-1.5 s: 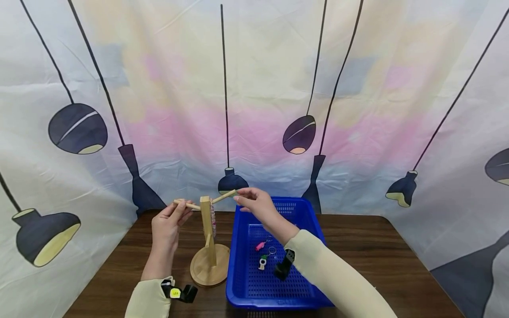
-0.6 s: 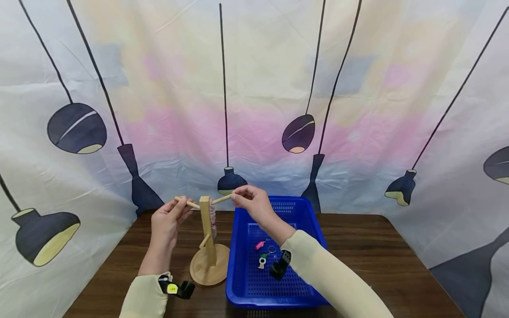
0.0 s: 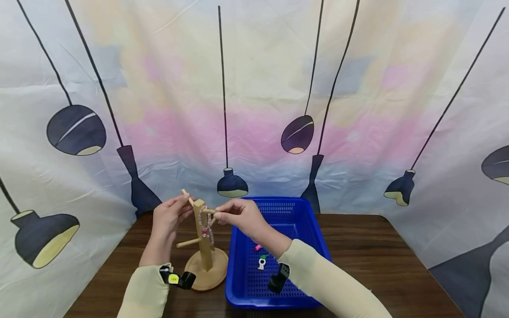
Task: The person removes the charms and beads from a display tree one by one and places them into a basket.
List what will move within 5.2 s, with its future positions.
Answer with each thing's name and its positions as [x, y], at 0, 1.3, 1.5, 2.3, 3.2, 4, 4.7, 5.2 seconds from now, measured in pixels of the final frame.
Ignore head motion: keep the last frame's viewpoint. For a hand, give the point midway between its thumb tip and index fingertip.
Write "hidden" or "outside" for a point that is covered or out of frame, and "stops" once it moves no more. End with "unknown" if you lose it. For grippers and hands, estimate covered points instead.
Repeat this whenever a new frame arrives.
left hand: [182, 195] [198, 191] [186, 189] [174, 223] [180, 226] stops
right hand: [208, 214] [187, 224] [186, 223] [186, 224] [186, 223] [199, 210] [198, 213] [197, 216]

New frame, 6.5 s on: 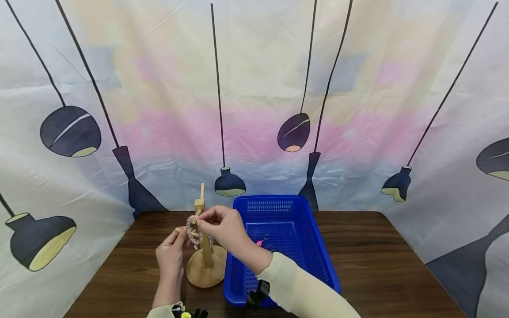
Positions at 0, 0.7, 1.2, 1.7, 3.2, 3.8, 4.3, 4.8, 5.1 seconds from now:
pink bead bracelet with bright pink bead: [194, 231] [199, 241] [215, 241] [237, 234] [251, 240] [254, 242] stops
right hand: [190, 222] [190, 231] [207, 231] [229, 226] [247, 233] [255, 236] [256, 239] stops

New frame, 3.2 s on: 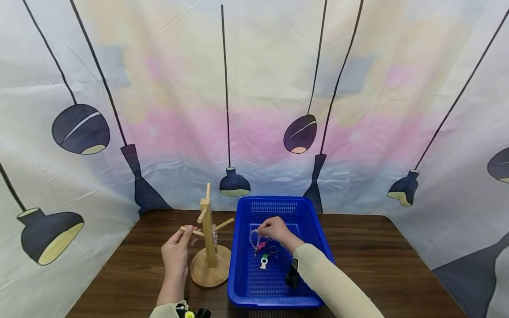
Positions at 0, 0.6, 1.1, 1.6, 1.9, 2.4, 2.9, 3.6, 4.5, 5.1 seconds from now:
right hand: [251, 233] [259, 237] [260, 240] [261, 243] [262, 244] [262, 244] [260, 237] [239, 221] [224, 221] [220, 232]

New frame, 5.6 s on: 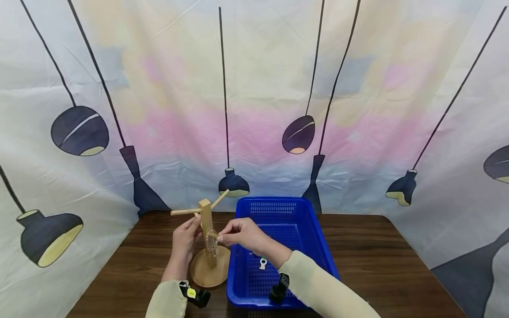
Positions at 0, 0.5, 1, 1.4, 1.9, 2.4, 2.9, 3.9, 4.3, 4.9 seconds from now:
left hand: [193, 218] [202, 217] [199, 216] [186, 212] [179, 202] stops
right hand: [212, 240] [203, 244] [202, 244] [202, 244] [202, 244] [203, 241] [208, 231] [205, 236] [205, 239] [206, 244]

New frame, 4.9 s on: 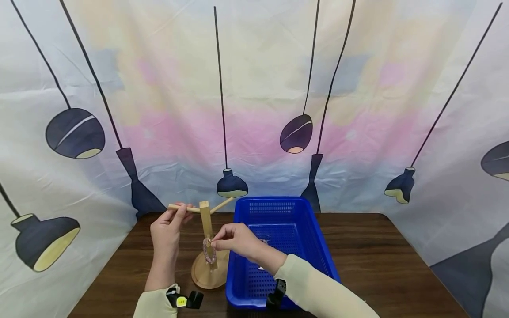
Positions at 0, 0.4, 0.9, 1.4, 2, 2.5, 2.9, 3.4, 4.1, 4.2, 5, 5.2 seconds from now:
pale pink bead bracelet with charm: [209, 252] [209, 260] [226, 251] [241, 247] [247, 254] [253, 255] [257, 253] stops
right hand: [205, 245] [204, 249] [220, 242] [234, 238] [242, 248] [247, 246] [252, 244] [253, 244] [253, 245] [253, 245] [251, 231] [254, 219]

